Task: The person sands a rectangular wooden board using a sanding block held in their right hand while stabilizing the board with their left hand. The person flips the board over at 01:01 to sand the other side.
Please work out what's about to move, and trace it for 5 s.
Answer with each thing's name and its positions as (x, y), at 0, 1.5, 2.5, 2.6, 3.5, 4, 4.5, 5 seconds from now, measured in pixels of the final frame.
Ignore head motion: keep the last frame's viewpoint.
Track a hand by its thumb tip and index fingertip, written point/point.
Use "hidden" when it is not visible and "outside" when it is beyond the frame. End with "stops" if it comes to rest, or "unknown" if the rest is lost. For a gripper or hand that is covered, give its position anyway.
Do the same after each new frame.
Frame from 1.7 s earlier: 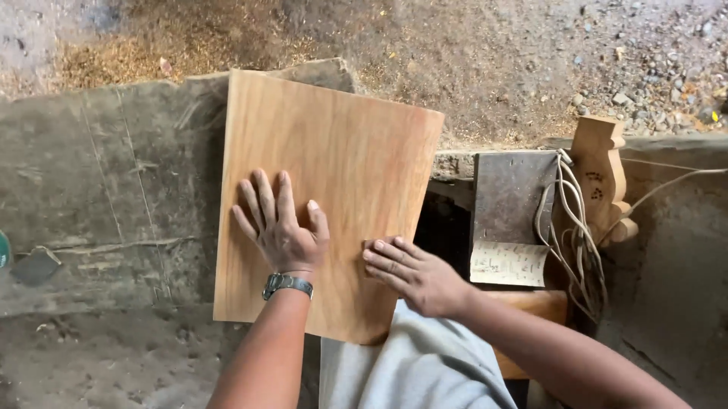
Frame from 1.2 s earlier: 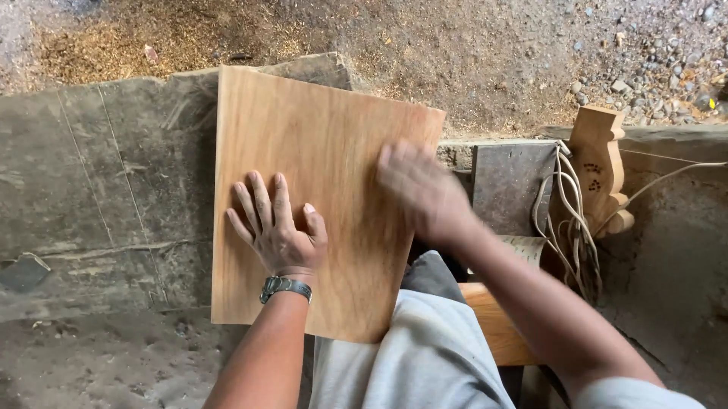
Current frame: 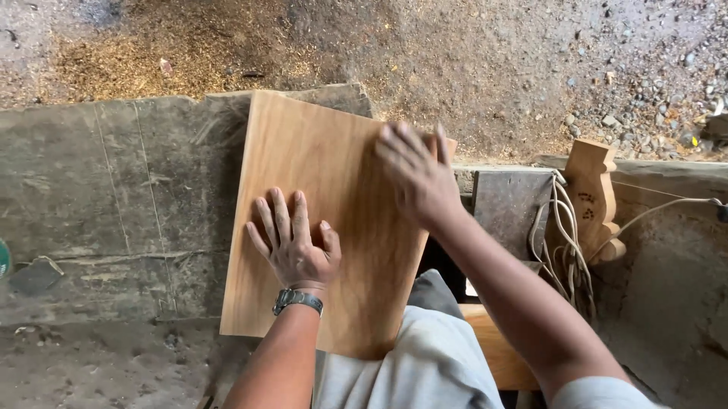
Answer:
folded brown sandpaper: (394, 144) (395, 159) (381, 131) (376, 165) (376, 137) (370, 176) (361, 130) (345, 162)
right hand: (389, 173)/(375, 147) (388, 187)/(379, 159) (369, 156)/(363, 126) (365, 195)/(356, 169) (376, 161)/(360, 137) (385, 224)/(351, 189) (370, 164)/(342, 128) (353, 202)/(325, 170)

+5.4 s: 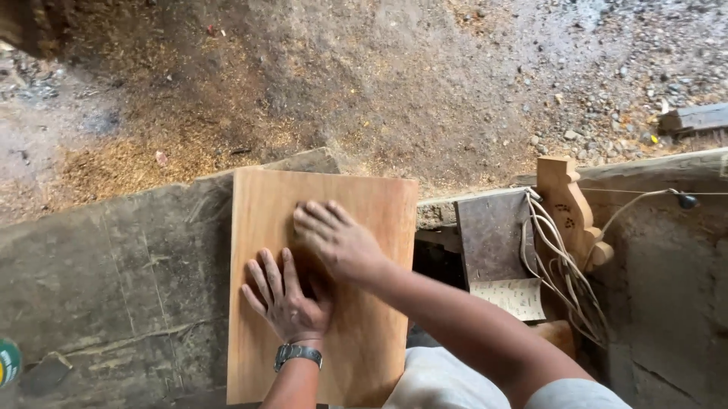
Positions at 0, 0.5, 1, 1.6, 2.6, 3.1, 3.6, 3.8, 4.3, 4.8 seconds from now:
folded brown sandpaper: (309, 218) (304, 189) (296, 205) (287, 211) (262, 202) (299, 194) (341, 234) (355, 209) (383, 255) (395, 240)
right hand: (320, 251)/(294, 226) (301, 214)/(285, 190) (301, 234)/(281, 216) (296, 244)/(274, 227) (271, 227)/(246, 213) (303, 223)/(282, 204) (353, 264)/(327, 245) (357, 239)/(340, 217) (377, 286)/(371, 260) (392, 266)/(383, 240)

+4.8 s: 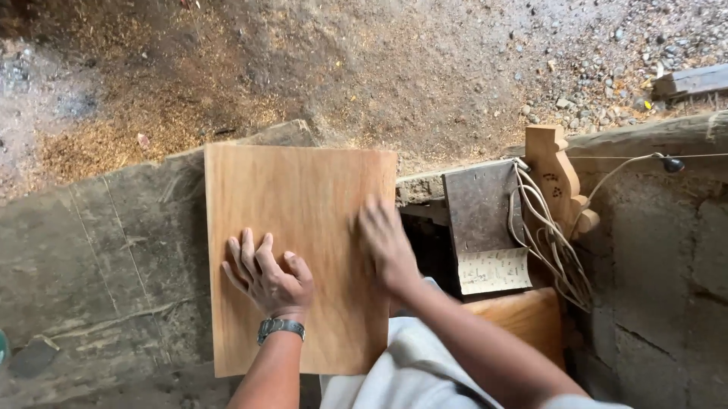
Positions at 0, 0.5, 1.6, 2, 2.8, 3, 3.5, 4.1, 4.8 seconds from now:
folded brown sandpaper: (373, 214) (375, 183) (407, 151) (395, 198) (451, 176) (412, 210) (412, 182) (431, 190) (416, 215)
right hand: (371, 240)/(361, 213) (370, 205)/(370, 174) (413, 159)/(405, 135) (415, 192)/(418, 175) (493, 205)/(499, 230) (432, 196)/(436, 204) (443, 195)/(434, 187) (447, 212)/(452, 218) (436, 213)/(437, 212)

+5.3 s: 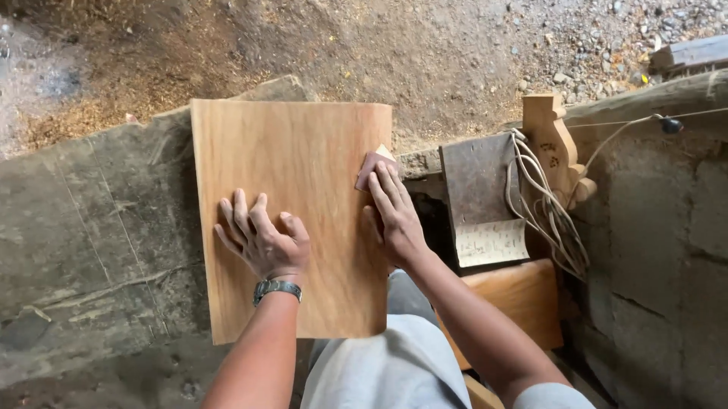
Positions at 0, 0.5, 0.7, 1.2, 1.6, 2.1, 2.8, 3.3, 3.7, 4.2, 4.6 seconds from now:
folded brown sandpaper: (375, 169) (401, 165) (382, 187) (375, 135) (371, 113) (375, 119) (384, 119) (391, 129) (359, 116) (361, 158) (356, 139)
right hand: (370, 207)/(373, 178) (403, 159)/(412, 167) (385, 211)/(387, 178) (368, 161)/(375, 129) (365, 142)/(369, 110) (370, 145)/(379, 113) (381, 139)/(382, 112) (391, 145)/(385, 119) (367, 143)/(355, 122) (367, 168)/(350, 148) (371, 157)/(350, 134)

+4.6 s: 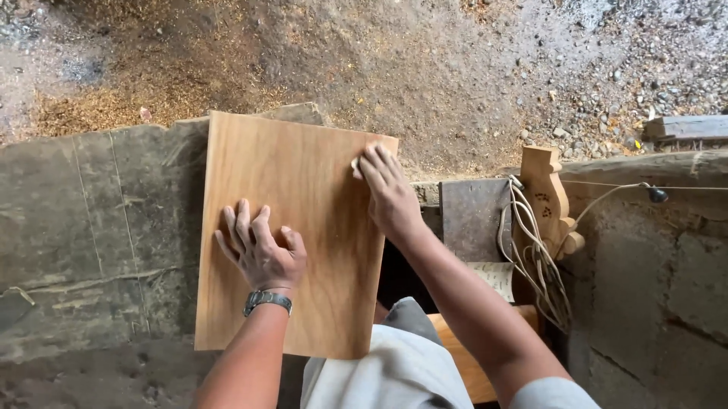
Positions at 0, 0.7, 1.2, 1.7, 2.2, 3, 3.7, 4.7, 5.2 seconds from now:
folded brown sandpaper: (364, 166) (360, 151) (369, 173) (371, 150) (366, 180) (364, 169) (363, 209) (362, 152) (361, 203)
right hand: (376, 184)/(359, 161) (370, 175)/(354, 151) (375, 187)/(362, 167) (377, 165)/(368, 146) (375, 192)/(362, 168) (372, 184)/(360, 162) (370, 222)/(361, 200) (368, 172)/(365, 145) (363, 216)/(362, 187)

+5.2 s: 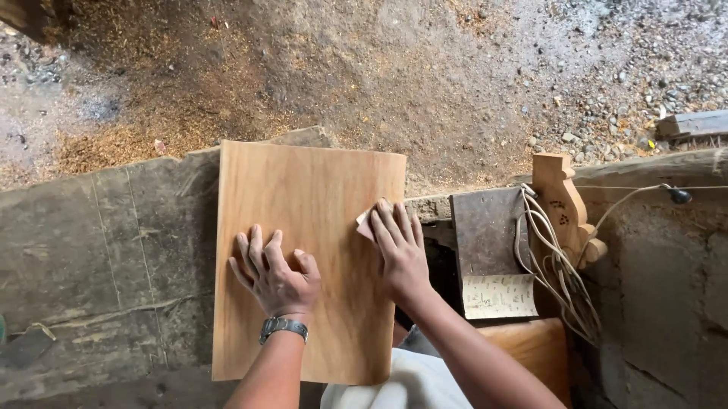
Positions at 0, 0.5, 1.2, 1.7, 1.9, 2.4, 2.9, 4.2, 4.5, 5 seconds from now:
folded brown sandpaper: (371, 223) (362, 221) (356, 257) (359, 283) (361, 202) (358, 224) (363, 285) (359, 268) (373, 207) (365, 257)
right hand: (373, 235)/(371, 206) (367, 236)/(362, 207) (364, 269)/(356, 240) (374, 287)/(356, 266) (375, 230)/(360, 202) (375, 241)/(357, 219) (373, 281)/(357, 269) (384, 266)/(359, 257) (381, 228)/(365, 216) (376, 267)/(361, 253)

